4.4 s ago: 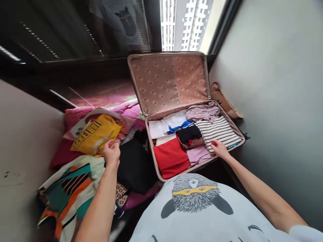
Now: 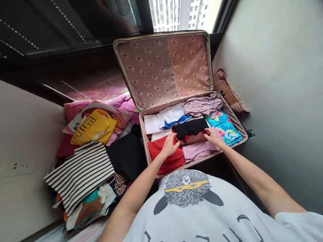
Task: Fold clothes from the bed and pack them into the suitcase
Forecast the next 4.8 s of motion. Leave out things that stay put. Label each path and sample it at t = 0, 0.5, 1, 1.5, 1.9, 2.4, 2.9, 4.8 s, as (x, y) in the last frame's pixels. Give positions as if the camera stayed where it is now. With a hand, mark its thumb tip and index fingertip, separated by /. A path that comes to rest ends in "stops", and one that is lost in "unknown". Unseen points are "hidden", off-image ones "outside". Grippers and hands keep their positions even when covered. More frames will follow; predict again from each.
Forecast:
black and brown folded clothes: (191, 130) (193, 128) (192, 130) (144, 154) (59, 168) (79, 165) stops
left hand: (180, 143)/(178, 134) (183, 142)/(188, 130) (185, 138)/(188, 130) (133, 166)/(143, 151) (66, 189)/(70, 169) (105, 165)/(107, 156) (189, 128)/(187, 117) (186, 148)/(188, 138)
right hand: (204, 135)/(202, 130) (203, 138)/(194, 129) (199, 125)/(195, 125) (145, 139)/(144, 142) (95, 160)/(81, 160) (184, 138)/(179, 132) (219, 130)/(218, 126) (213, 138)/(212, 134)

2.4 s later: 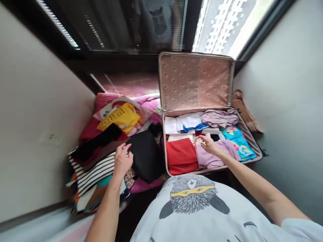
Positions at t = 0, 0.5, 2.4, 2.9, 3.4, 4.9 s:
lilac pink folded garment: (218, 155) (218, 155) (214, 155) (224, 158) (184, 159) (164, 147)
red folded garment: (182, 156) (182, 156) (182, 156) (182, 156) (182, 156) (141, 131)
left hand: (130, 152)/(132, 144) (207, 135)/(206, 125) (201, 154)/(203, 144) (212, 160)/(216, 152) (181, 159)/(182, 148) (152, 156)/(148, 140)
right hand: (202, 143)/(197, 137) (235, 143)/(233, 139) (227, 150)/(226, 146) (237, 162)/(238, 159) (198, 154)/(195, 149) (203, 150)/(201, 146)

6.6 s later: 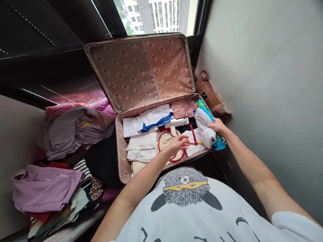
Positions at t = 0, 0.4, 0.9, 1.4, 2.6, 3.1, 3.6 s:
turquoise floral garment: (212, 126) (170, 133) (140, 107) (153, 115) (150, 100) (162, 139) (163, 142)
white garment with blue trim: (155, 119) (155, 119) (155, 119) hidden (150, 115) (158, 128) (158, 128)
left hand: (189, 139)/(188, 138) (167, 136)/(168, 140) (143, 114)/(147, 112) (152, 124)/(154, 126) (153, 123)/(157, 123) (155, 140)/(159, 139) (155, 142)/(158, 141)
right hand: (208, 126)/(206, 124) (167, 150)/(166, 145) (150, 118)/(146, 116) (157, 123)/(152, 116) (150, 106)/(152, 102) (169, 118)/(174, 111) unknown

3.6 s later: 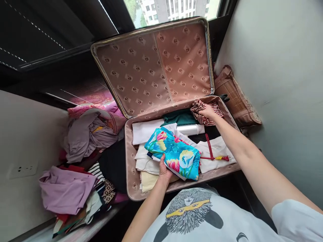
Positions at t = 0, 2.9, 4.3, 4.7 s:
turquoise floral garment: (174, 153) hidden (114, 130) (114, 130)
smooth white folded garment: (145, 131) (145, 131) (153, 140) (152, 149)
dark green garment: (179, 118) (179, 118) (178, 117) (183, 112)

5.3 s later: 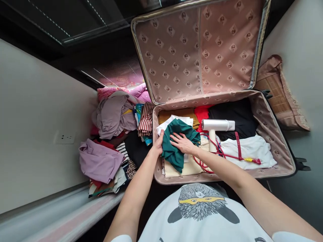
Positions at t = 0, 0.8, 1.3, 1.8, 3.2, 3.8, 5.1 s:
smooth white folded garment: (167, 125) hidden hidden (108, 140) stops
dark green garment: (179, 142) hidden hidden (91, 157) (94, 156) stops
white hair dryer with red cord: (217, 126) (217, 126) (217, 126) (217, 126) (222, 118) outside (288, 107)
right hand: (179, 144)/(170, 141) (200, 149)/(199, 142) (194, 152)/(193, 147) (256, 157)/(254, 149) (244, 139)/(243, 133) outside (255, 142)/(253, 132)

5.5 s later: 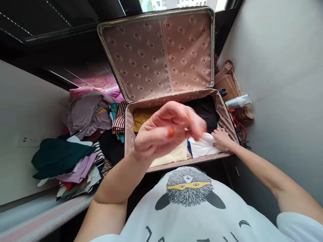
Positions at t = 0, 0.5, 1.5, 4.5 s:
white garment with blue print: (204, 145) (206, 146) (159, 151) (46, 152)
cream folded shorts: (171, 155) (171, 155) hidden outside
left hand: (156, 117)/(170, 107) (151, 157)/(152, 154) unknown
right hand: (214, 143)/(212, 138) (213, 148)/(211, 149) (167, 150)/(162, 142) (43, 181)/(40, 171)

